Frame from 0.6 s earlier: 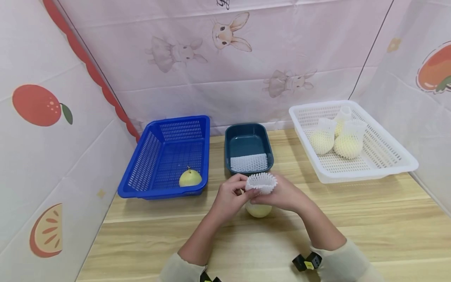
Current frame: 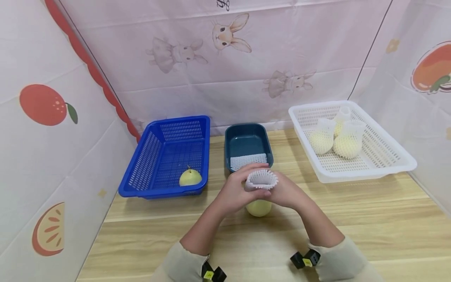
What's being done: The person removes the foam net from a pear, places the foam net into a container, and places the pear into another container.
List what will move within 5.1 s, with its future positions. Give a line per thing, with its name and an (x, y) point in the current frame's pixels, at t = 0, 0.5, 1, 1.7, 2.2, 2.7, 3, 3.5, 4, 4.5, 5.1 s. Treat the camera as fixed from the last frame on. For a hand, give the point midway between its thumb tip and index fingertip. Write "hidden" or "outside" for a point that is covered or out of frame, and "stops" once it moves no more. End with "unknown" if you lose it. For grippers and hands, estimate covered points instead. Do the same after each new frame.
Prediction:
white foam net: (261, 182) (253, 168) (253, 155) (250, 142) (245, 144) stops
left hand: (267, 181) (258, 158) (238, 146) (238, 146) (244, 155) (247, 158) (247, 159) (245, 155) (247, 170) (262, 192) (261, 195)
right hand: (248, 184) (251, 180) (263, 153) (257, 141) (250, 143) (247, 141) (248, 155) (248, 155) (249, 153) (249, 147) (256, 155)

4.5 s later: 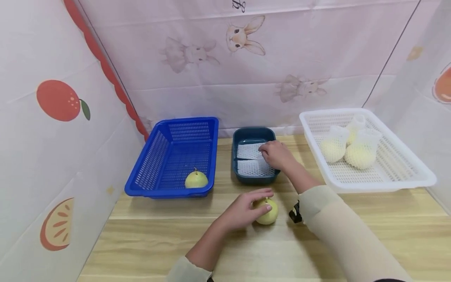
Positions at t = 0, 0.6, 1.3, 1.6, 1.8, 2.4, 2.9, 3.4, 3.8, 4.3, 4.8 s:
yellow pear: (266, 211) (266, 211) (259, 204) (254, 197) (251, 195) (248, 185) (240, 183) (217, 179) (181, 164) (172, 174) (175, 180)
left hand: (270, 199) (269, 202) (258, 190) (251, 182) (248, 180) (245, 172) (239, 175) (218, 172) (181, 157) (175, 168) (179, 178)
right hand: (257, 151) (265, 160) (258, 180) (250, 188) (246, 191) (243, 183) (237, 181) (213, 176) (200, 174) (197, 189) (197, 189)

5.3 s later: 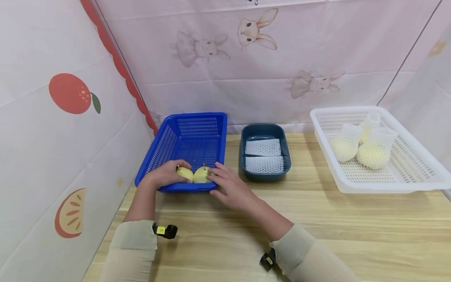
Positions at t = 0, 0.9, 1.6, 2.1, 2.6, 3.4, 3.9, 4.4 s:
left hand: (189, 174) (189, 175) (189, 172) (197, 156) (240, 165) (269, 175) stops

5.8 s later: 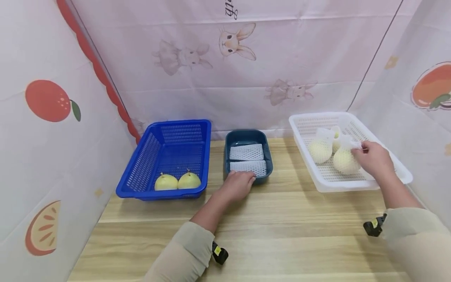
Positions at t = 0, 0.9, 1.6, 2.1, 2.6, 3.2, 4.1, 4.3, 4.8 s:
yellow pear: (346, 161) (320, 164) (265, 209) (260, 211) stops
white foam net: (348, 154) (322, 152) (264, 200) (258, 203) (259, 201) stops
left hand: (252, 177) (253, 175) (255, 188) (252, 199) (253, 197) (255, 195) (253, 196) stops
right hand: (352, 148) (324, 150) (263, 195) (257, 198) stops

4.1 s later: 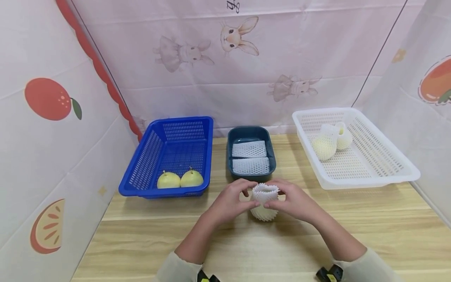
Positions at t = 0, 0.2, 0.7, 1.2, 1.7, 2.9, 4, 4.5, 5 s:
white foam net: (265, 198) (264, 199) (264, 198) (266, 194) (268, 189) (253, 166) (249, 148) (246, 152) (243, 154)
left hand: (257, 194) (257, 199) (259, 197) (259, 191) (262, 189) (249, 150) (245, 155) (248, 163) (248, 165)
right hand: (259, 196) (262, 197) (261, 195) (259, 193) (255, 190) (258, 176) (257, 145) (254, 143) (251, 161)

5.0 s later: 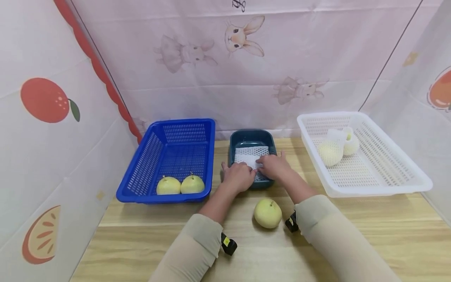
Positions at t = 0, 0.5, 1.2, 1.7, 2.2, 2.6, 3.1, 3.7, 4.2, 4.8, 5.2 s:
yellow pear: (268, 214) (268, 214) (268, 214) (269, 213) (266, 212) (255, 204) (246, 197) (242, 199) (235, 194) (213, 184) (197, 174)
left hand: (251, 170) (250, 170) (259, 179) (273, 202) (267, 201) (255, 190) (246, 184) (244, 183) (235, 184) (211, 176) (193, 164)
right hand: (254, 165) (253, 165) (253, 164) (253, 162) (252, 160) (245, 163) (244, 171) (240, 177) (233, 178) (214, 170) (204, 168)

